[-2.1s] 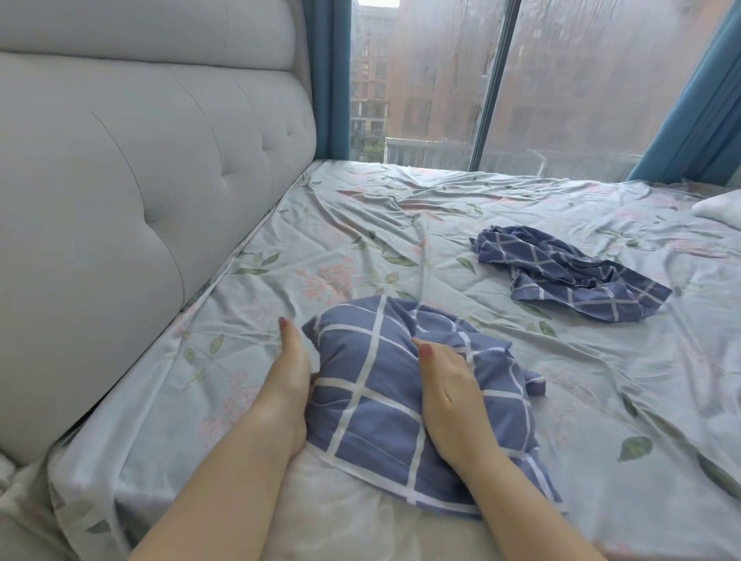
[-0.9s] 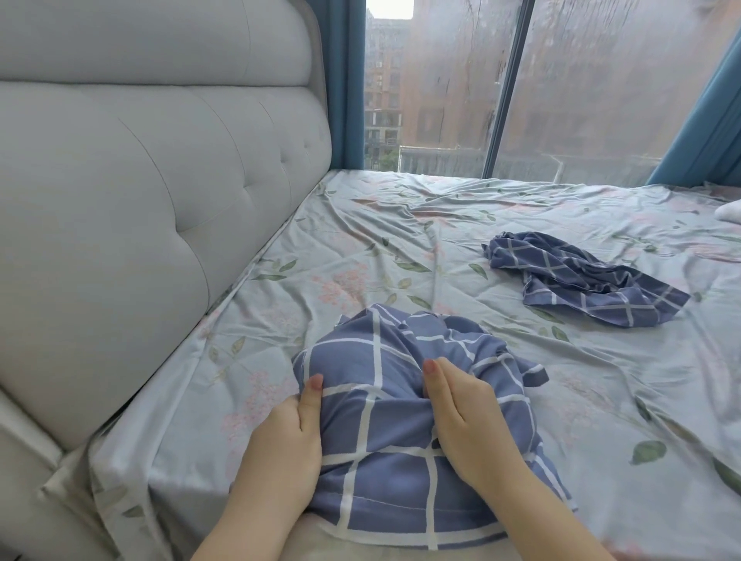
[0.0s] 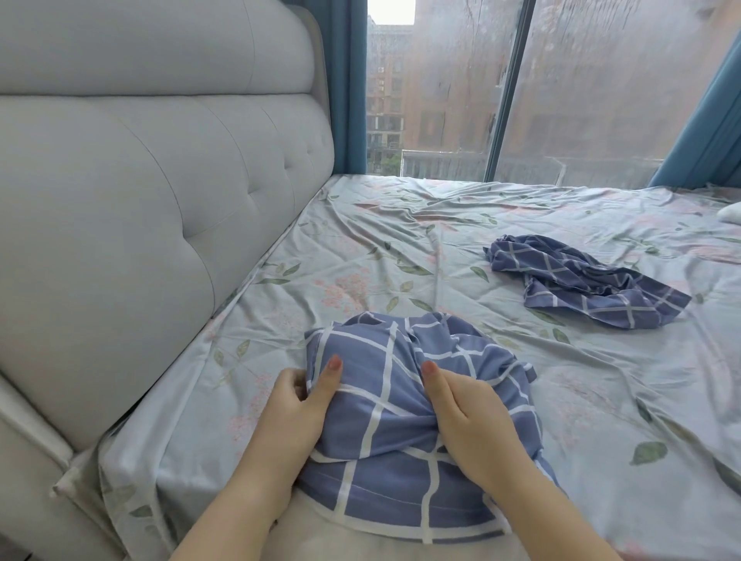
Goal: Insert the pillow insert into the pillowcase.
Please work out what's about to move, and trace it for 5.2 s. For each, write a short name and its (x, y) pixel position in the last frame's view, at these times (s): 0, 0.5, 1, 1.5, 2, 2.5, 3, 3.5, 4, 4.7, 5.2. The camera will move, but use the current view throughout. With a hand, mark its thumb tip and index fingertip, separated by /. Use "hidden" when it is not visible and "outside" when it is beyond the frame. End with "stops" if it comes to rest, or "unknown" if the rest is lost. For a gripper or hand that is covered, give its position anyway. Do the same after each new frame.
blue checked pillowcase: (408, 422) (410, 426) (414, 427) (415, 430) (412, 422) (441, 394) (387, 377) (427, 411) (435, 404) (375, 446) (381, 446)
white pillow insert: (370, 547) (384, 555) (386, 559) outside (398, 554) (363, 560) outside outside outside outside outside
left hand: (340, 349)/(331, 388) (365, 379)/(352, 360) (370, 383)/(347, 345) (366, 385)/(350, 347) (336, 367)/(331, 401) (305, 375)/(315, 403) (312, 394)/(334, 411) (293, 375)/(302, 428) (277, 371)/(310, 398) (323, 390)/(314, 457) (309, 372)/(382, 385)
right hand: (428, 365)/(452, 413) (445, 349)/(443, 392) (464, 327)/(465, 370) (446, 336)/(468, 376) (455, 346)/(459, 367) (353, 456)/(353, 442) (371, 421)/(381, 429) (341, 459)/(351, 476) (353, 441)/(355, 440) (372, 386)/(370, 391) (365, 390)/(360, 401)

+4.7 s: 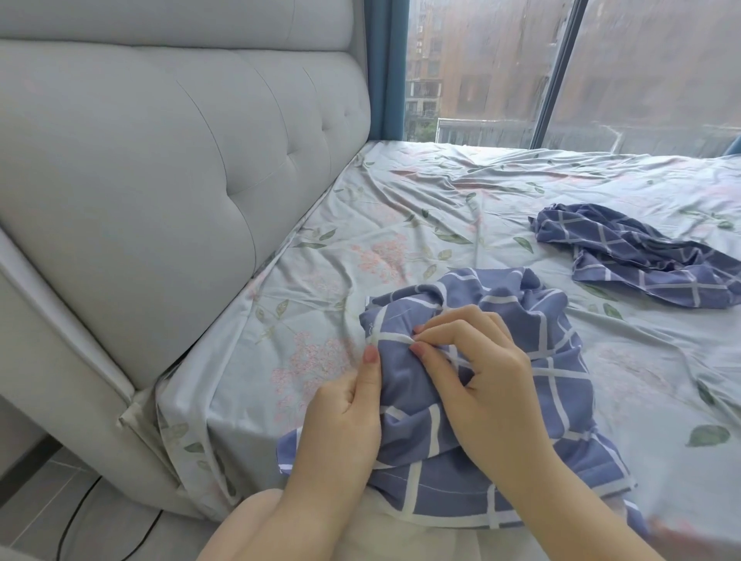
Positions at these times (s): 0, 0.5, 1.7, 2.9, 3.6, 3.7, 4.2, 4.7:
blue checked pillowcase: (423, 399) (430, 399) (421, 420) (430, 398) (443, 398) stops
white pillow insert: (417, 544) (418, 542) (401, 546) (424, 525) (424, 519) (425, 522) stops
left hand: (372, 340)/(361, 405) (358, 323)/(430, 341) (357, 379)/(366, 411) (345, 300)/(386, 329) (346, 312)/(373, 333) (346, 320)/(372, 343) (344, 319)/(370, 344) (358, 316)/(377, 358)
right hand: (419, 341)/(417, 347) (416, 342)/(410, 353) (396, 365)/(389, 365) (426, 344)/(449, 362) (439, 363)/(472, 378) (441, 360)/(472, 377) (448, 373)/(473, 389) (434, 374)/(459, 389)

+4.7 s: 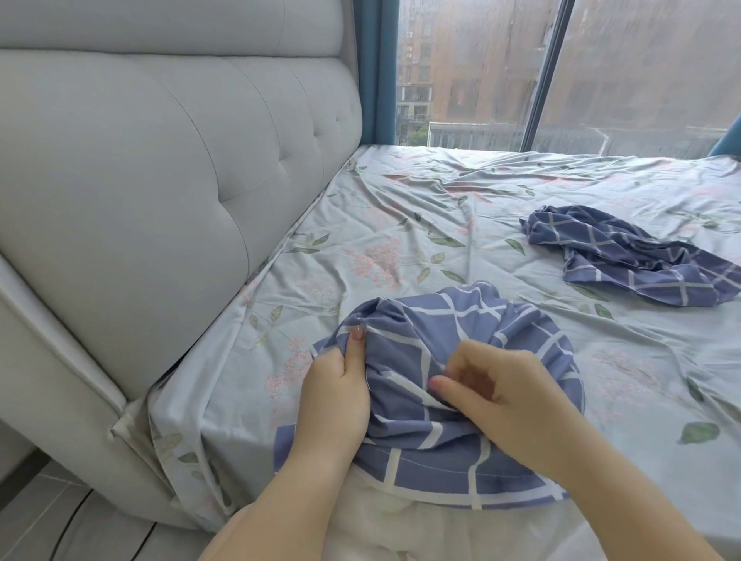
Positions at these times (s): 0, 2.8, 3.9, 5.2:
blue checked pillowcase: (438, 407) (425, 393) (425, 388) (449, 391)
white pillow insert: (423, 531) (437, 526) stops
left hand: (352, 322)/(372, 363) (344, 298)/(389, 308) (364, 353)/(381, 351) (394, 334)/(416, 361)
right hand: (429, 378)/(453, 393) (431, 347)/(439, 382) (434, 344)/(436, 371) (443, 319)/(444, 324)

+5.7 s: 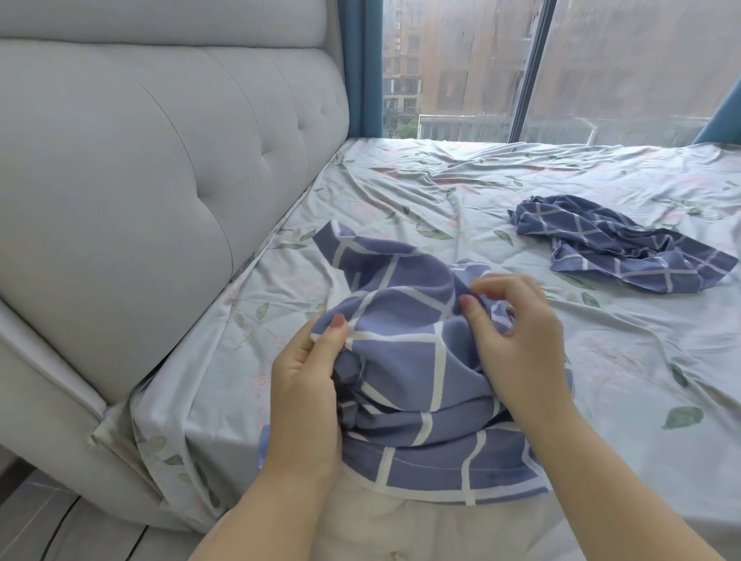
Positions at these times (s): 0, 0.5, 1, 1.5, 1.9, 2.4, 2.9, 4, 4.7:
blue checked pillowcase: (428, 370) (408, 394) (454, 326) (451, 335) (455, 331) (431, 336) (441, 343) (462, 342) (462, 347)
white pillow insert: (428, 527) (413, 519) (413, 518) (416, 517) (409, 514) (391, 505) (384, 471) (412, 493) (430, 512)
left hand: (351, 321)/(371, 316) (344, 312)/(359, 323) (339, 303)/(356, 317) (361, 303)/(365, 344) (313, 343)/(346, 368) (340, 316)/(347, 320) (351, 318)/(370, 324) (357, 324)/(395, 299) (377, 365)/(441, 391)
right hand: (465, 299)/(467, 290) (388, 345)/(397, 325) (394, 337)/(413, 366) (384, 367)/(410, 387) (374, 381)/(366, 371) (381, 397)/(390, 402) (350, 495)/(364, 391) (440, 396)/(384, 354) (453, 352)/(420, 374)

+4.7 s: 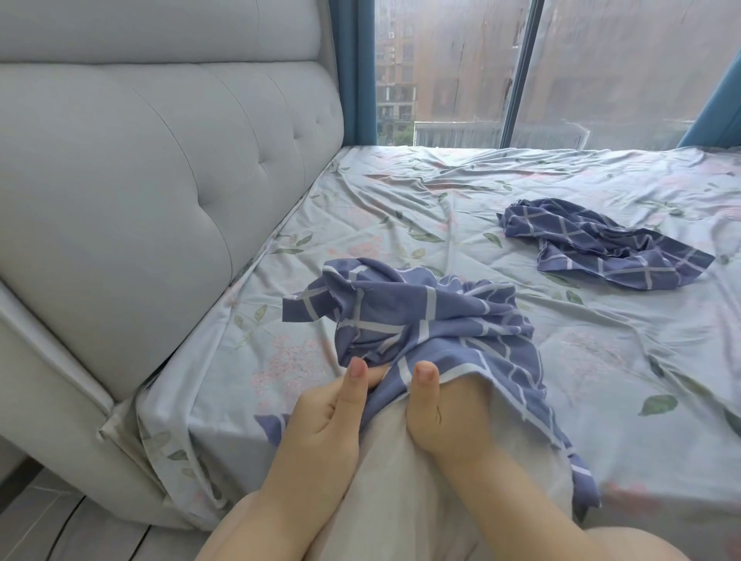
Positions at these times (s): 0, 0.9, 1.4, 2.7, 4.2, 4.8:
blue checked pillowcase: (440, 335) (414, 346) (417, 365) (450, 392) (432, 396) (365, 371)
white pillow insert: (411, 480) (419, 473) (377, 498) (463, 503) (465, 498) (471, 496)
left hand: (363, 351)/(421, 375) (347, 357)/(363, 378) (320, 357)/(314, 414) (475, 338)/(479, 338) (459, 314)/(446, 328) (484, 331)/(467, 349)
right hand: (431, 339)/(407, 363) (501, 317)/(454, 318) (452, 392)/(414, 458) (504, 350)/(524, 380) (525, 330)/(499, 326) (518, 318)/(510, 338)

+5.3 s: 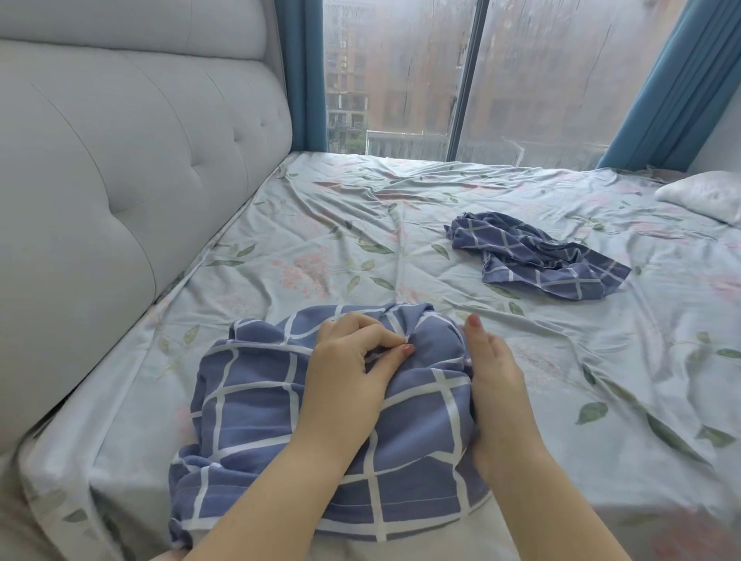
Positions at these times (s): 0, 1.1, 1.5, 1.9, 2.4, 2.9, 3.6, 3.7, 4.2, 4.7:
blue checked pillowcase: (382, 428) (356, 423) (350, 417) (341, 407) (350, 403) (340, 401) (355, 412) (354, 414) (357, 415) (369, 418)
white pillow insert: (417, 548) (403, 550) (392, 550) (395, 542) (403, 545) (394, 538) (389, 534) (389, 535) (390, 538) (389, 543)
left hand: (409, 346)/(410, 348) (403, 351)/(397, 342) (386, 325)/(368, 347) (331, 293)/(331, 308) (356, 304)/(354, 322) (328, 290)/(321, 316) (391, 342)/(373, 309) (391, 344)/(379, 323) (381, 345)/(378, 370) (405, 354)/(381, 321)
right hand: (464, 313)/(442, 336) (461, 336)/(451, 354) (480, 328)/(455, 355) (442, 377)/(464, 414) (424, 327)/(410, 343) (438, 353)/(467, 394) (422, 352)/(423, 330) (417, 354)/(417, 328) (418, 369)/(406, 343) (444, 339)/(425, 364)

